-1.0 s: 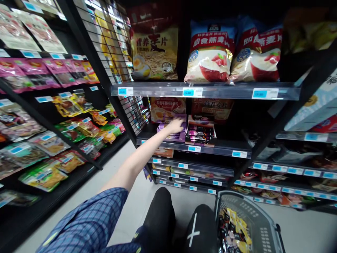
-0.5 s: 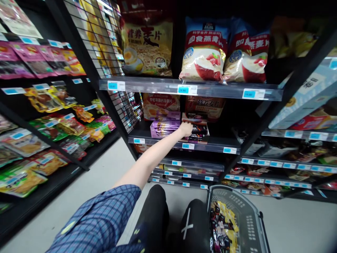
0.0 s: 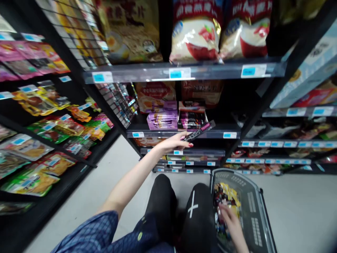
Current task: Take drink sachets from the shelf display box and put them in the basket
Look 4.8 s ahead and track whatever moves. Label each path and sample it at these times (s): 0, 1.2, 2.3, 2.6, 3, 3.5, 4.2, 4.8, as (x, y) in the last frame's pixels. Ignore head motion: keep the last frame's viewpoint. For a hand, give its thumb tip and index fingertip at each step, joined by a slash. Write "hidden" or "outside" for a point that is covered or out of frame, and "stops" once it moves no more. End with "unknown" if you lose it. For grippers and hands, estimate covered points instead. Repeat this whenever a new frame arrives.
black and purple drink sachet: (199, 131) (210, 212) (201, 208) (201, 221) (200, 206) (202, 200) (200, 205) (210, 208)
left hand: (192, 145)/(192, 140) (215, 237)/(215, 232) (181, 202)/(181, 194) (177, 207)/(179, 207) (181, 199)/(183, 192) (183, 195)/(181, 177) (182, 192)/(176, 200) (186, 176)/(183, 187)
right hand: (220, 200)/(217, 199) (211, 197)/(209, 199) (228, 222)/(225, 218) (231, 231)/(228, 228) (229, 221)/(226, 218) (226, 211)/(226, 223) (224, 211)/(224, 216) (230, 218)/(228, 217)

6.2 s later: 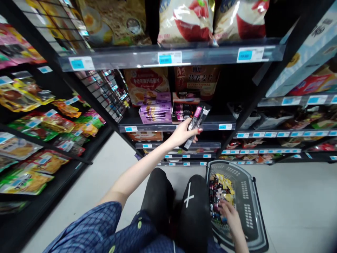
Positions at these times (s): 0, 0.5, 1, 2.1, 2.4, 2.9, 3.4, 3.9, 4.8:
black and purple drink sachet: (196, 126) (209, 191) (204, 193) (202, 190) (197, 192) (197, 204) (201, 188) (210, 190) (225, 213)
left hand: (200, 127)/(197, 125) (209, 200)/(210, 199) (189, 194)/(188, 187) (185, 182)/(182, 181) (179, 185)/(180, 177) (173, 191)/(175, 188) (179, 182)/(180, 178) (185, 183)/(187, 173) (187, 118)/(188, 114)
right hand: (222, 201)/(220, 201) (227, 186)/(223, 178) (227, 194)/(228, 197) (223, 199)/(224, 199) (223, 206)/(224, 203) (229, 216)/(226, 218) (224, 202)/(224, 200) (224, 211)/(232, 185) (230, 204)/(232, 212)

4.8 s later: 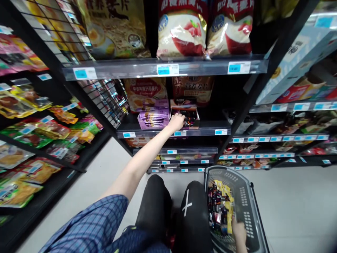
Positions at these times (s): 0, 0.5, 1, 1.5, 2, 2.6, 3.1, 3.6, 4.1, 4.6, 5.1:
black and purple drink sachet: hidden hidden (195, 107) (207, 198) (196, 200) (195, 198) (194, 197) (197, 196) (206, 201) (203, 203) (204, 214)
left hand: (184, 123)/(185, 120) (189, 124)/(188, 120) (191, 107)/(192, 106) (209, 201)/(207, 198) (181, 202)/(178, 201) (179, 195)/(175, 190) (180, 194)/(176, 188) (183, 200)/(185, 184) (204, 232)/(209, 236) (205, 238)/(210, 242) (185, 246)/outside

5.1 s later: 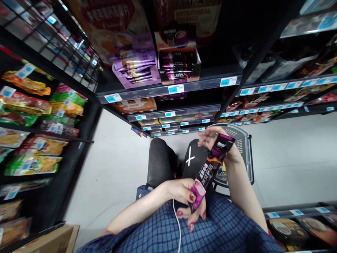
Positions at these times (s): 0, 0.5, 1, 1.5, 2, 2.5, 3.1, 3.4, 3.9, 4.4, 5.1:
black and purple drink sachet: (210, 169) (210, 157) (211, 159) (208, 146) (230, 161) hidden hidden hidden hidden hidden hidden
black and purple drink sachet: hidden hidden hidden hidden hidden hidden (185, 50) (186, 84) (193, 148) (196, 151) (185, 155)
left hand: (191, 195)/(200, 214) (207, 184)/(219, 189) (195, 184)/(217, 192) (204, 172)/(199, 173) (179, 117)/(182, 115) (178, 68)/(176, 62) (178, 54)/(176, 53) (182, 95)/(181, 99) (198, 167)/(197, 161) (200, 170)/(200, 165) (185, 174)/(196, 175)
right hand: (228, 143)/(211, 132) (212, 136)/(213, 134) (221, 134)/(219, 135) (202, 152)/(198, 147) (230, 158)/(229, 158) (216, 160)/(216, 163) (222, 168)/(220, 168) (219, 153)/(217, 151) (197, 134)/(199, 142) (203, 136)/(196, 134) (191, 135)/(188, 140)

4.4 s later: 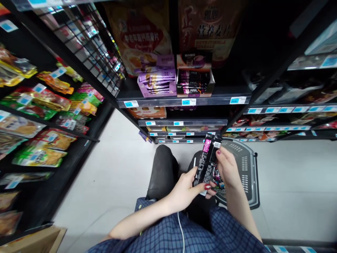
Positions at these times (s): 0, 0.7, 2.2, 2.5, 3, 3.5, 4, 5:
black and purple drink sachet: (207, 163) (197, 165) (208, 161) (210, 167) (207, 163) (204, 164) (215, 170) (234, 177)
left hand: (211, 183)/(210, 177) (197, 184)/(208, 186) (207, 181)/(202, 176) (199, 176)/(213, 187) (207, 179)/(198, 185) (209, 177)/(205, 179) (208, 191)/(214, 191) (192, 93)/(194, 90)
right hand: (215, 149)/(208, 146) (204, 147)/(200, 152) (218, 147)/(200, 143) (219, 147)/(205, 146) (212, 152)/(200, 147) (206, 146)/(199, 149) (220, 154)/(209, 152) (233, 176)/(232, 182)

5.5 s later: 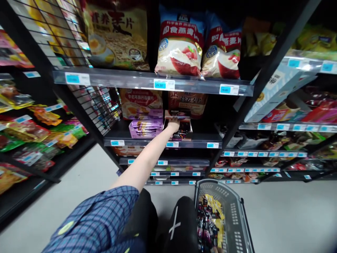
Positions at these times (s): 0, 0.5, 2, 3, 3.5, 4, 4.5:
black and purple drink sachet: hidden (176, 117) (179, 224) (185, 224) (184, 223) (185, 226) (181, 226)
left hand: (181, 127)/(180, 122) (175, 124)/(174, 123) outside/(185, 242) outside/(177, 239) outside/(175, 238) (179, 245)/(180, 242) outside

